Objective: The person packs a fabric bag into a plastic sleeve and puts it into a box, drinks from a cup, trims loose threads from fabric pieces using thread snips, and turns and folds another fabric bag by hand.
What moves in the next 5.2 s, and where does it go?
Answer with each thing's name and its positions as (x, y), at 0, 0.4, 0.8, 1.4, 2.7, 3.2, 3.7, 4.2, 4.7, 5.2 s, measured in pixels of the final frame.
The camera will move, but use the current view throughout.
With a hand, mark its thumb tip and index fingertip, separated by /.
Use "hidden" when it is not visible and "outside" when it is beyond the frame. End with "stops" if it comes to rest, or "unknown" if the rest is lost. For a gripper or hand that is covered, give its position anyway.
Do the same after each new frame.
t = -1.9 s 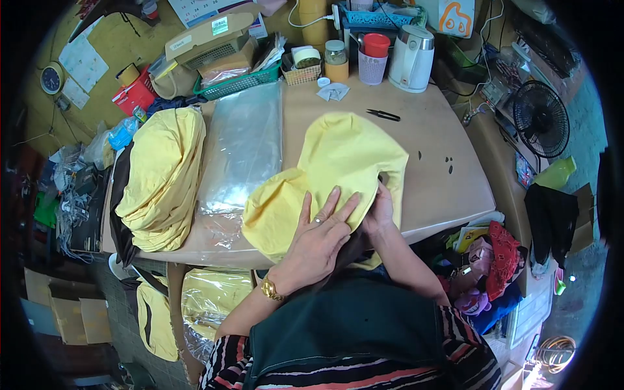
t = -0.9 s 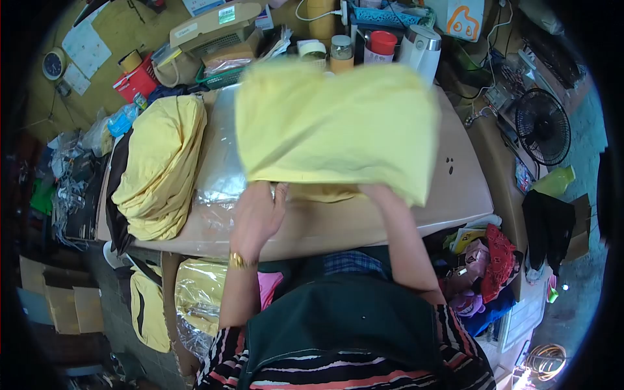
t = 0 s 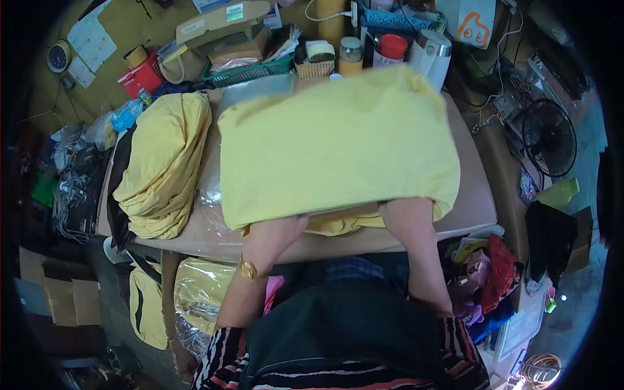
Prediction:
yellow fabric bag with dark lining: (339, 154) (335, 172) (338, 174) (339, 177) (344, 169) (351, 175) (350, 179) (362, 179) (364, 179) (344, 193)
left hand: (319, 200)/(301, 173) (317, 202)/(315, 195) (342, 206)/(339, 196) (349, 208)/(344, 202) (305, 236)/(297, 230) (315, 238)/(309, 244) (302, 243)/(295, 239) (320, 241)/(313, 243) (315, 243)/(307, 246) (238, 203)/(231, 194)
right hand: (377, 188)/(386, 174) (330, 238)/(332, 220) (329, 241)/(330, 214) (327, 245)/(329, 215) (351, 211)/(359, 206) (323, 245)/(330, 234) (330, 249)/(328, 239) (323, 252)/(331, 236) (352, 234)/(350, 229) (446, 188)/(446, 185)

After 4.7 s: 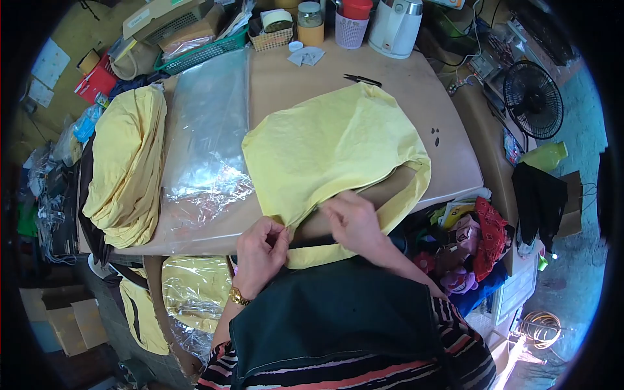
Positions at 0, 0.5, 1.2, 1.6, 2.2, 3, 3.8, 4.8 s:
yellow fabric bag with dark lining: (333, 151) (312, 169) (304, 172) (304, 150) (298, 131) (280, 117) (277, 126) (282, 124)
left hand: (286, 229)/(279, 233) (198, 197)/(189, 190) (233, 149)/(234, 140) (196, 122)/(196, 127) (250, 201)/(245, 198) (308, 181)/(303, 180) (332, 166)/(326, 164) (309, 213)/(293, 200)
right hand: (326, 214)/(323, 209) (427, 153)/(426, 150) (367, 122)/(367, 115) (399, 68)/(399, 77) (344, 196)/(361, 188) (387, 173)/(383, 178) (365, 181)/(357, 189) (348, 162)/(348, 162)

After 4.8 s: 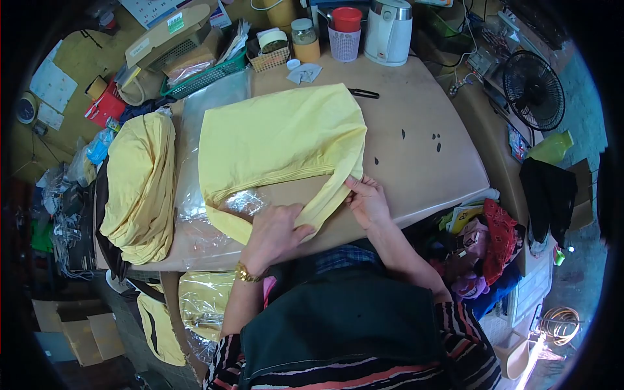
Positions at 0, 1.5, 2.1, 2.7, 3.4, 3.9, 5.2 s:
yellow fabric bag with dark lining: (283, 144) (274, 140) (268, 140) (269, 144) (281, 129) (281, 130) (273, 125)
left hand: (312, 228)/(296, 217) (328, 193)/(305, 192) (308, 192)/(297, 196) (327, 159)/(315, 160) (312, 189)/(301, 198) (312, 180)/(308, 181) (297, 186)/(302, 182)
right hand: (348, 177)/(348, 176) (341, 170)/(338, 176) (335, 147)/(329, 156) (334, 170)/(332, 163) (338, 169)/(334, 168) (321, 197)/(315, 196) (300, 163)/(307, 165)

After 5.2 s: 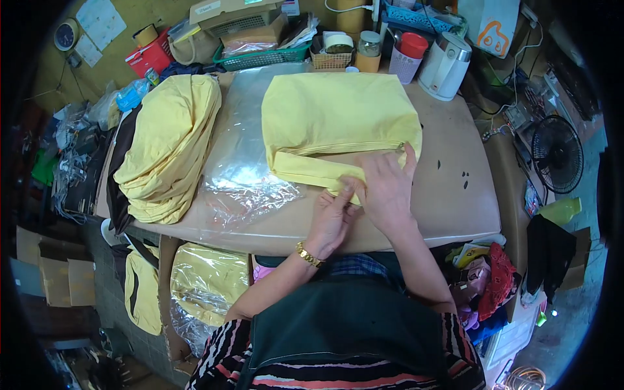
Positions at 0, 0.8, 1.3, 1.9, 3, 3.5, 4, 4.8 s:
yellow fabric bag with dark lining: (341, 122) (348, 125) (345, 126) (345, 125) (336, 134) (331, 143) (358, 142) (351, 153)
left hand: (347, 186)/(352, 183) (332, 190)/(339, 181) (324, 187)/(339, 183) (316, 177)/(329, 171) (318, 179)/(324, 167) (243, 170)/(251, 164) (311, 200)/(326, 197) (308, 217)/(315, 216)
right hand: (359, 164)/(366, 168) (352, 168)/(357, 170) (356, 141)/(364, 142) (329, 155)/(344, 159) (377, 183)/(384, 186) (393, 193)/(405, 197) (329, 204)/(339, 196) (342, 195)/(339, 183)

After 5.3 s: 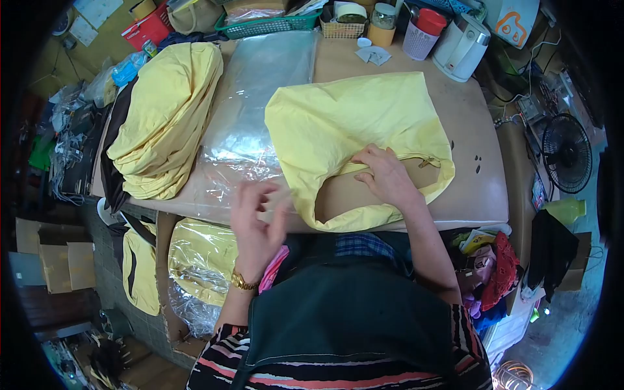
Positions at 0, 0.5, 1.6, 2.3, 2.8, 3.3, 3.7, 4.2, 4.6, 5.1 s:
left hand: (290, 201)/(272, 182) (303, 186)/(306, 181) (304, 180)/(303, 184) (303, 179)/(303, 182) (300, 178)/(303, 182) (302, 175)/(304, 180) (302, 177)/(304, 182) (300, 176)/(302, 181) (301, 175)/(304, 180) (305, 194)/(302, 185)
right hand: (361, 176)/(359, 161) (340, 183)/(340, 175) (327, 172)/(328, 170) (338, 142)/(340, 142) (316, 171)/(315, 172) (331, 127)/(333, 131) (278, 120)/(275, 100) (317, 179)/(308, 177) (327, 128)/(323, 130) (390, 150)/(409, 122)

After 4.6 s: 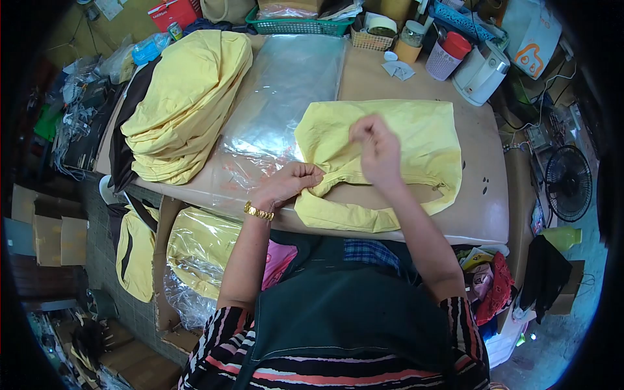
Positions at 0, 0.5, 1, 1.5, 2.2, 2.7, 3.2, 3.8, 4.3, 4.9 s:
yellow fabric bag with dark lining: (378, 149) (382, 150) (368, 126) (371, 134) (359, 131) (361, 134) (371, 125) (369, 125) (377, 125) (381, 121)
left hand: (323, 177)/(325, 182) (326, 195)/(325, 186) (376, 196)/(373, 171) (423, 237)/(419, 236) (405, 177)/(388, 176) (403, 198)/(377, 191) (384, 199)/(360, 200) (402, 161)/(387, 170) (382, 187)/(369, 184) (380, 170)/(367, 174)
right hand: (359, 134)/(356, 136) (414, 162)/(434, 139) (438, 160)/(438, 175) (444, 157)/(438, 168) (411, 177)/(409, 180) (404, 176)/(392, 171) (418, 165)/(408, 163) (418, 171)/(408, 178) (425, 169)/(412, 165) (421, 173)/(415, 174)

